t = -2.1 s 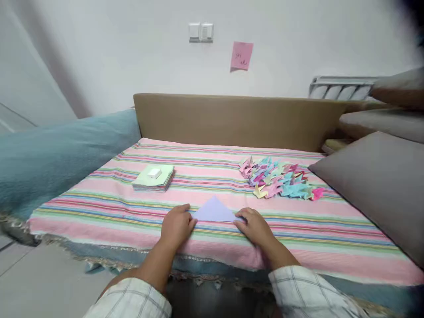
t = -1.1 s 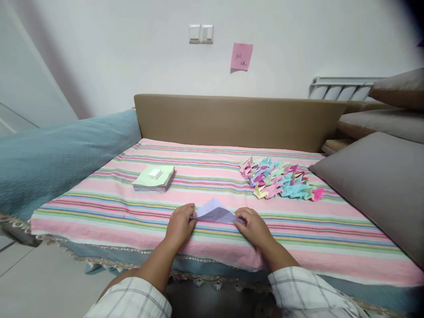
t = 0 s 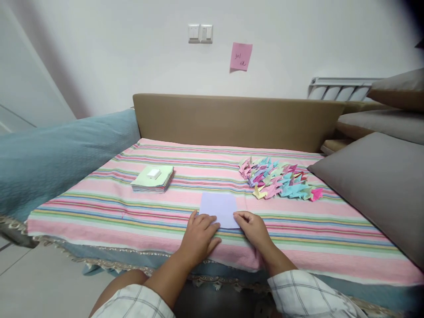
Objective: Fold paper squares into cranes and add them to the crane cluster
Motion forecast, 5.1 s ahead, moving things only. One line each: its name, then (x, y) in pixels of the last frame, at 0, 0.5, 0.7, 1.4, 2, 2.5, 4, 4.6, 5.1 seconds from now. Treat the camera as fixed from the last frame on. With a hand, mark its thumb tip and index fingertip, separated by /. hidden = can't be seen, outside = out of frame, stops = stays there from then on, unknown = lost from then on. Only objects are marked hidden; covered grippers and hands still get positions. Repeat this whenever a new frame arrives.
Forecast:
left hand: (219, 240)/(222, 227) (203, 225)/(212, 221) (204, 228)/(213, 225) (202, 219)/(196, 224) (206, 221)/(208, 212) (230, 251)/(231, 232) (200, 224)/(199, 216) (200, 220)/(197, 221) (204, 208)/(197, 215)
right hand: (235, 215)/(233, 217) (229, 234)/(228, 219) (236, 228)/(233, 219) (236, 219)/(238, 223) (236, 218)/(241, 222) (235, 218)/(242, 222) (238, 224)/(238, 221) (238, 220)/(238, 220) (240, 209)/(241, 207)

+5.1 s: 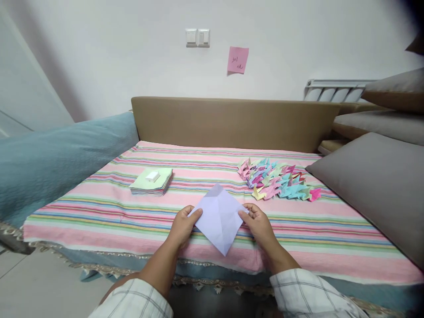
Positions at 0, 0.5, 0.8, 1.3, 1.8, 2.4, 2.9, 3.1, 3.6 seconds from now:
left hand: (203, 210)/(197, 217) (207, 214)/(203, 220) (211, 222)/(208, 211) (214, 231)/(211, 213) (215, 236)/(217, 229) (214, 229)/(219, 224) (212, 230)/(215, 222) (214, 233)/(215, 217) (214, 228)/(217, 218)
right hand: (240, 211)/(240, 208) (224, 227)/(218, 219) (224, 227)/(217, 220) (224, 228)/(219, 219) (230, 225)/(226, 223) (230, 222)/(225, 221) (225, 226)/(222, 223) stops

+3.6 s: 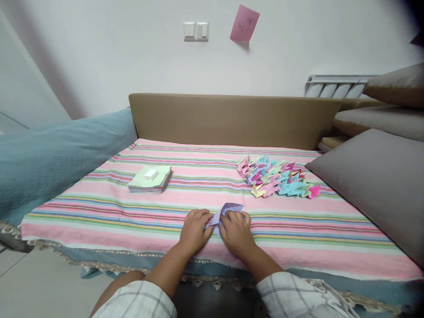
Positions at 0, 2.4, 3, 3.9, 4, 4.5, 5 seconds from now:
lavender paper square: (221, 215) (227, 218) (225, 221) (223, 226) stops
right hand: (221, 224)/(219, 219) (379, 266)/(321, 285) (250, 198)/(238, 194) (233, 213)/(223, 215) (233, 213)/(223, 213) (228, 217)/(221, 208) (238, 213)/(229, 210)

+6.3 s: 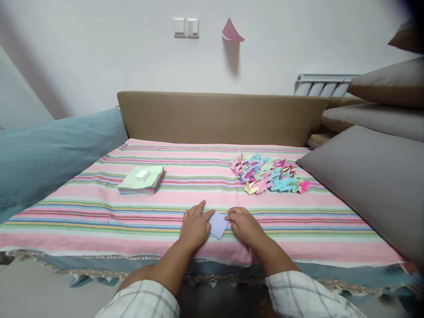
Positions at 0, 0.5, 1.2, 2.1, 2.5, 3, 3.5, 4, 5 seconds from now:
left hand: (205, 223)/(214, 211) (206, 223)/(214, 211) (206, 223)/(214, 211) (215, 237)/(213, 223) (209, 228)/(209, 217) (211, 233)/(209, 217) (205, 228)/(207, 217) (203, 223)/(203, 222) (207, 229)/(209, 223)
right hand: (234, 222)/(223, 219) (226, 233)/(220, 238) (227, 232)/(216, 233) (230, 224)/(221, 221) (226, 224)/(222, 219) (226, 220)/(220, 217) (224, 223)/(219, 217) (222, 227)/(217, 219) (218, 229)/(214, 220)

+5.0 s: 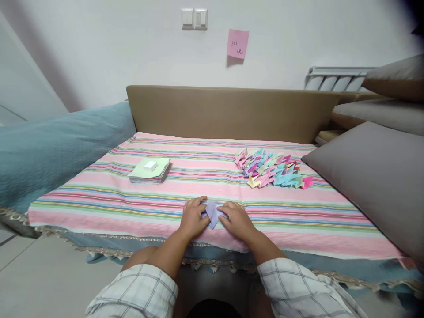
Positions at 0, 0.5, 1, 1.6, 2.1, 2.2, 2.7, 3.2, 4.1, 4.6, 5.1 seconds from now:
left hand: (209, 216)/(212, 211) (206, 215)/(209, 206) (208, 216)/(212, 208) (211, 216)/(215, 207) (210, 216)/(215, 206) (211, 216)/(215, 206) (217, 235)/(217, 208) (217, 225)/(215, 211) (220, 221)/(216, 210) (212, 214)/(209, 215) (212, 214)/(208, 214)
right hand: (220, 217)/(216, 209) (219, 217)/(215, 210) (219, 218)/(215, 210) (219, 218)/(216, 210) (219, 217)/(215, 210) (219, 217)/(216, 210) (220, 216)/(217, 211) (221, 216)/(220, 213) (222, 218)/(220, 210) (223, 214)/(222, 215) (218, 214)/(222, 216)

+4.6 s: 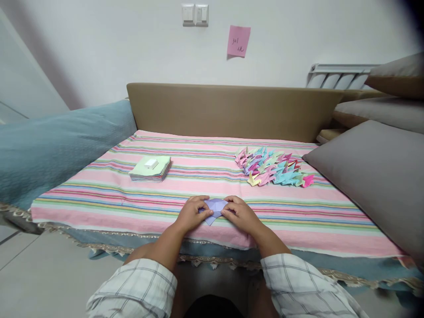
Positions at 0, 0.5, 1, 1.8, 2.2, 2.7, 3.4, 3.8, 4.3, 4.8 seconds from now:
left hand: (212, 212)/(209, 212) (212, 212)/(208, 212) (212, 214)/(208, 212) (204, 210)/(201, 210) (203, 212)/(199, 211) (192, 209)/(197, 207) (212, 233)/(220, 224) (212, 232)/(222, 218) stops

